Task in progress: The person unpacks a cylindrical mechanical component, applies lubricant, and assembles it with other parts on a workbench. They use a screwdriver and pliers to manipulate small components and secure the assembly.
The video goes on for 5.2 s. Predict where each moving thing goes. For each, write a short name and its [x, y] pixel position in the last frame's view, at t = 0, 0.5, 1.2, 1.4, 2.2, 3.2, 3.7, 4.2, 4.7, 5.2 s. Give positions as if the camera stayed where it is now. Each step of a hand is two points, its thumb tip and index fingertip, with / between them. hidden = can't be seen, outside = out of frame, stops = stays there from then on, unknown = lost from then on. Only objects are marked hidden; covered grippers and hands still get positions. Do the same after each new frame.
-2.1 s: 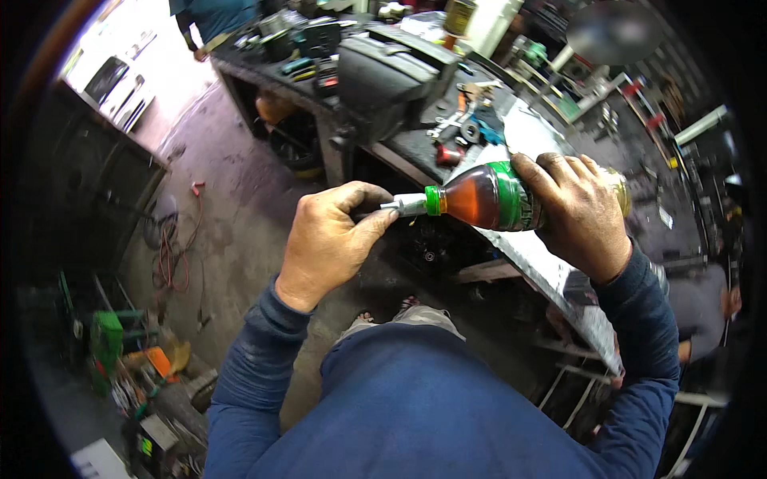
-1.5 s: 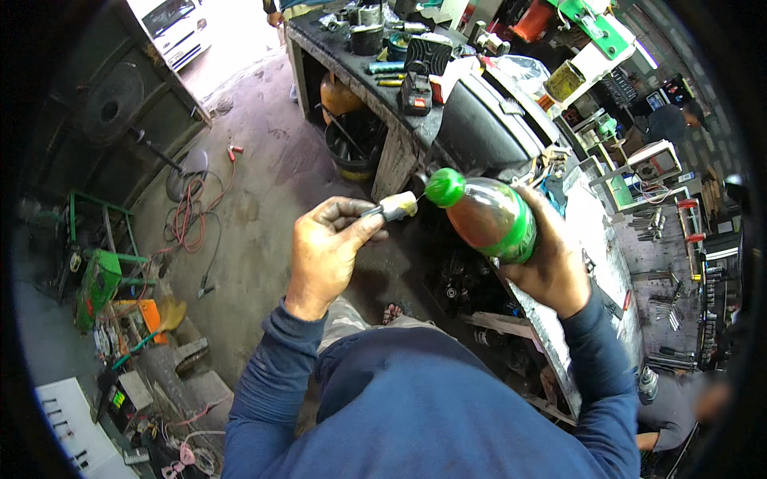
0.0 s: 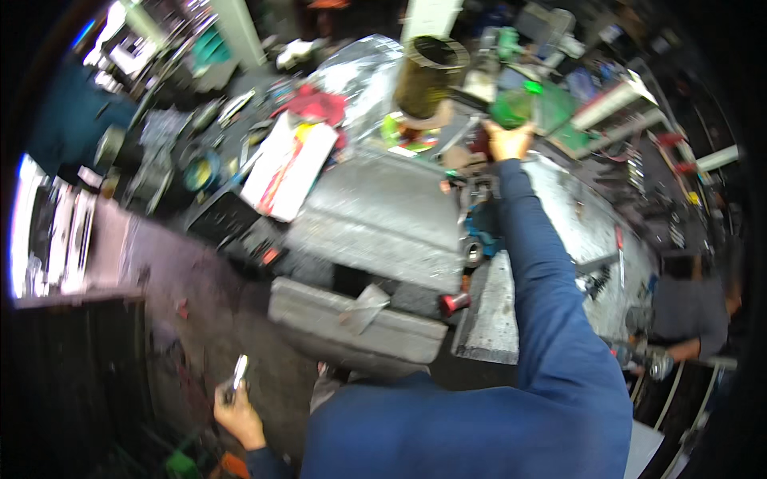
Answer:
plastic oil bottle with green cap: [513, 108] [476, 125] [476, 125] hidden hidden hidden hidden hidden hidden hidden
small metal solenoid plunger: [240, 369] [218, 352] [142, 350] [134, 315] [111, 258] [122, 222] [129, 194] [142, 201] [158, 210] [144, 211]
silver cylindrical starter solenoid: hidden hidden [144, 177] [144, 177] [144, 177] [144, 177] [144, 177] [144, 177] [162, 182] [155, 176]
left hand: [239, 382]/[237, 380] [217, 368]/[209, 363] [143, 358]/[139, 353] [132, 327]/[131, 323] [103, 257]/[106, 256] [116, 227]/[116, 226] [124, 202]/[123, 201] [133, 217]/[130, 210] [160, 172]/[148, 158] [149, 156]/[151, 157]
right hand: [486, 122]/[519, 114] [567, 236]/[566, 184] [149, 358]/[147, 357] [149, 352]/[137, 323] [122, 277]/[117, 249] [335, 108]/[354, 94] [107, 230]/[113, 235] [148, 210]/[145, 214] [155, 222]/[160, 214] [141, 222]/[148, 221]

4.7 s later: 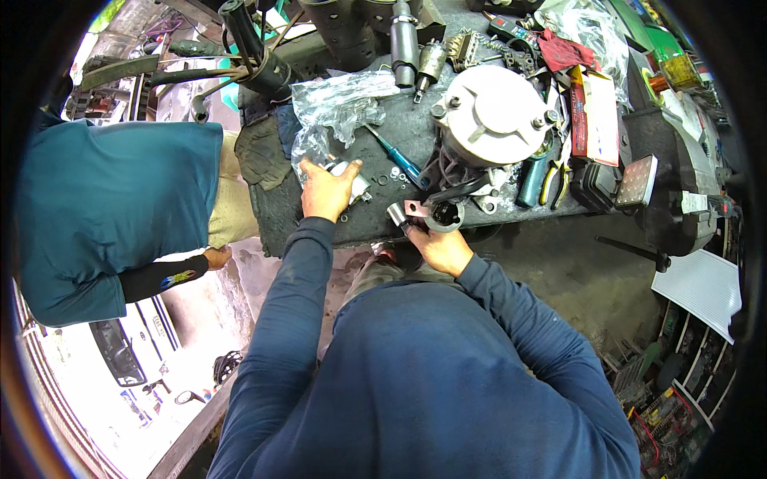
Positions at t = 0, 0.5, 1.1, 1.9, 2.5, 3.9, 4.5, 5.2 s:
small metal solenoid plunger: [397, 216] [387, 226] [390, 239] [391, 241] [395, 236] [373, 232] [372, 229] [370, 262]
silver cylindrical starter solenoid: [351, 181] [342, 176] [359, 199] [375, 220] [379, 216] [364, 214] [368, 210] [362, 232]
left hand: [355, 166]/[301, 162] [331, 150]/[314, 155] [335, 179]/[352, 184] [351, 195]/[363, 200] [351, 191]/[361, 194] [345, 190]/[355, 194] [343, 191]/[352, 191] [340, 212]/[360, 209]
right hand: [407, 232]/[404, 217] [403, 243]/[403, 236] [405, 258]/[405, 257] [405, 253]/[403, 251] [408, 251]/[408, 251] [386, 238]/[393, 249] [379, 242]/[398, 245] [372, 293]/[366, 215]

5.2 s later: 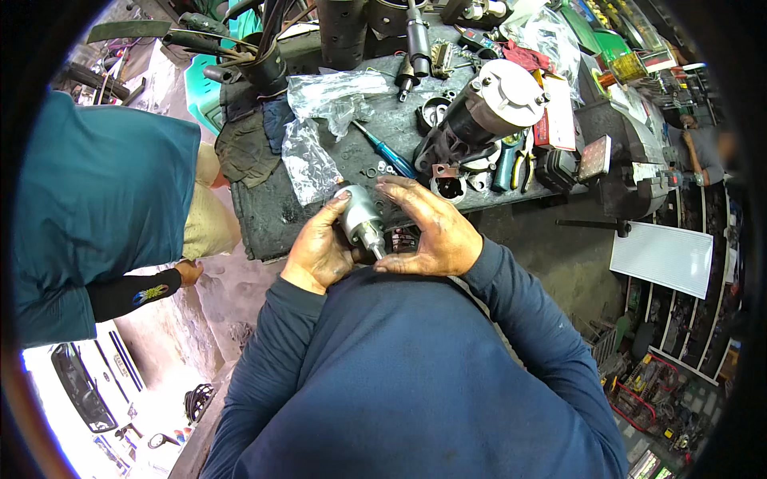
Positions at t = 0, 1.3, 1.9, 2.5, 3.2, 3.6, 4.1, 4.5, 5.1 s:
small metal solenoid plunger: [373, 242] [389, 198] [377, 195] [364, 192] [372, 202] [338, 199] [350, 209] [375, 217] [440, 229]
silver cylindrical starter solenoid: [360, 216] [375, 196] [374, 194] [362, 202] [372, 212] [343, 221] [350, 252] [379, 258] [418, 240]
left hand: [342, 193]/[359, 191] [389, 218]/[357, 164] [385, 214]/[402, 171] [383, 213]/[367, 165] [387, 229]/[377, 175] [362, 216]/[315, 154] [345, 242]/[357, 229] [372, 259]/[378, 238] [404, 245]/[417, 204]
right hand: [385, 267]/[380, 187] [396, 181]/[372, 160] [401, 162]/[366, 174] [384, 177]/[352, 190] [394, 184]/[357, 202] [426, 242]/[415, 209] [507, 134]/[497, 122] [514, 133]/[498, 114] [490, 243]/[457, 213]

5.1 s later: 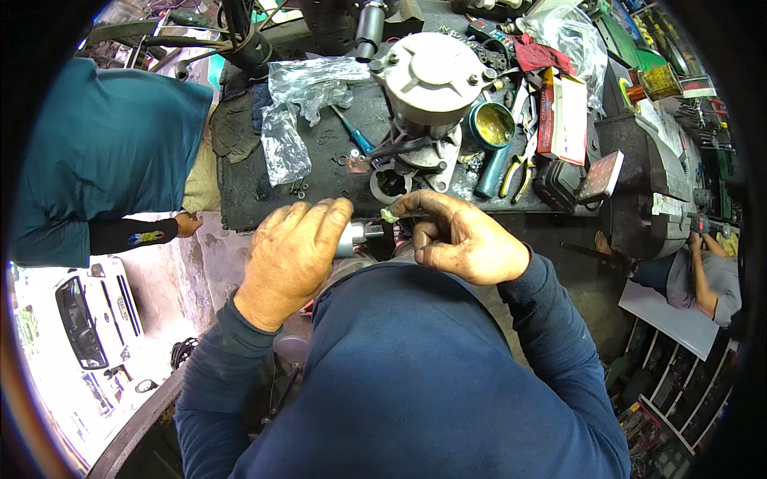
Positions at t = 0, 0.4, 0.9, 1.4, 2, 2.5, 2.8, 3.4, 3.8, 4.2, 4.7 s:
small metal solenoid plunger: [369, 231] [357, 227] [343, 222] [317, 229] [332, 221] [324, 220] [328, 219] [332, 227] hidden hidden hidden
silver cylindrical starter solenoid: [342, 239] [340, 237] [316, 231] [298, 246] [315, 240] [304, 238] [308, 237] [308, 243] [330, 238] [308, 227] [309, 211]
left hand: [331, 242]/[343, 202] [323, 228]/[339, 192] [306, 251]/[312, 197] [303, 266]/[284, 214] [317, 258]/[297, 204] [306, 256]/[286, 206] [312, 253]/[291, 201] [307, 263]/[290, 205] [316, 249]/[333, 193] [289, 256]/[227, 164] [298, 220]/[291, 189]
right hand: [422, 256]/[392, 217] [392, 258]/[369, 216] [489, 170]/[498, 141] [492, 158]/[496, 138] [484, 158]/[496, 145] [506, 162]/[508, 140] [531, 59]/[535, 56] [553, 37]/[571, 34] [335, 275]/[347, 188] [321, 263]/[338, 173] [344, 240]/[363, 161]

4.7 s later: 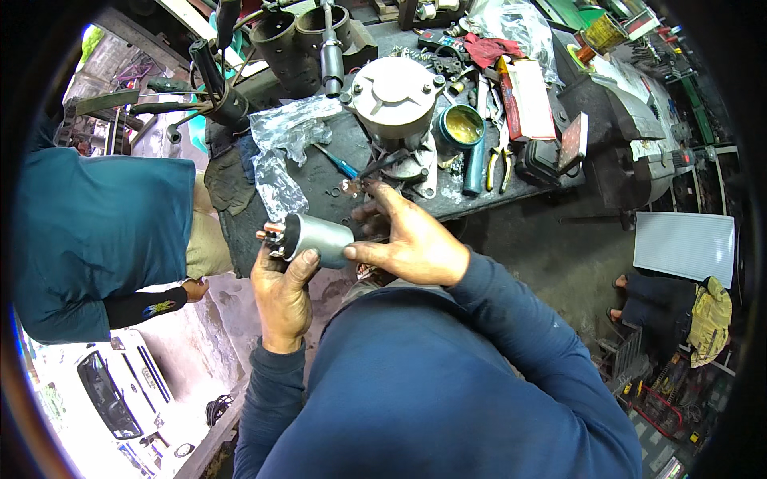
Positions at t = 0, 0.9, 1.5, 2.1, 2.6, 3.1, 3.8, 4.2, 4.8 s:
silver cylindrical starter solenoid: [315, 241] [336, 200] [352, 202] [360, 208] [371, 206] [383, 208] [391, 212] [399, 204] [407, 194]
left hand: [306, 250]/[294, 225] [331, 208]/[307, 183] [363, 214]/[324, 182] [381, 226]/[337, 185] [391, 228]/[360, 183] [389, 235]/[371, 189] [395, 237]/[381, 177] [401, 235]/[391, 174] [410, 224]/[395, 167]
right hand: [352, 259]/[353, 186] [441, 155]/[401, 103] [431, 156]/[394, 109] [436, 155]/[401, 109] [464, 199]/[437, 160] [497, 134]/[499, 119] [510, 49]/[514, 32] [425, 262]/[416, 240] [312, 227]/[312, 219]

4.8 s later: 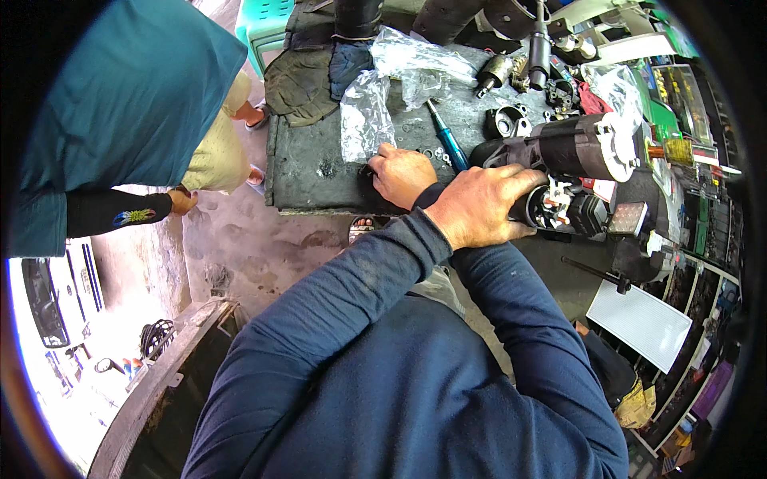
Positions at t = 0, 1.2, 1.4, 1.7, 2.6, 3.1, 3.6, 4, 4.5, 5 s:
silver cylindrical starter solenoid: [539, 206] [475, 166] [472, 161] [481, 155] [515, 151] [522, 154] [522, 155] [521, 155] [520, 153] [512, 157]
dark metal mounting bolt: hidden [473, 179] [478, 180] [489, 176] [513, 170] [518, 179] [516, 174] [516, 173] [517, 177] [505, 170]
left hand: [527, 232]/[539, 178] [470, 190]/[473, 133] [469, 186]/[470, 132] [480, 179]/[484, 124] [519, 161]/[531, 138] [525, 163]/[534, 144] [524, 166]/[533, 146] [524, 163]/[534, 148] [522, 161]/[536, 146] [511, 170]/[530, 139]
right hand: [377, 177]/[379, 168] [482, 182]/[478, 179] [487, 184]/[483, 182] [492, 181]/[486, 183] [515, 174]/[503, 171] [516, 184]/[503, 179] [507, 180]/[500, 176] [506, 178]/[501, 177] [508, 182]/[501, 180] [494, 182]/[496, 173]

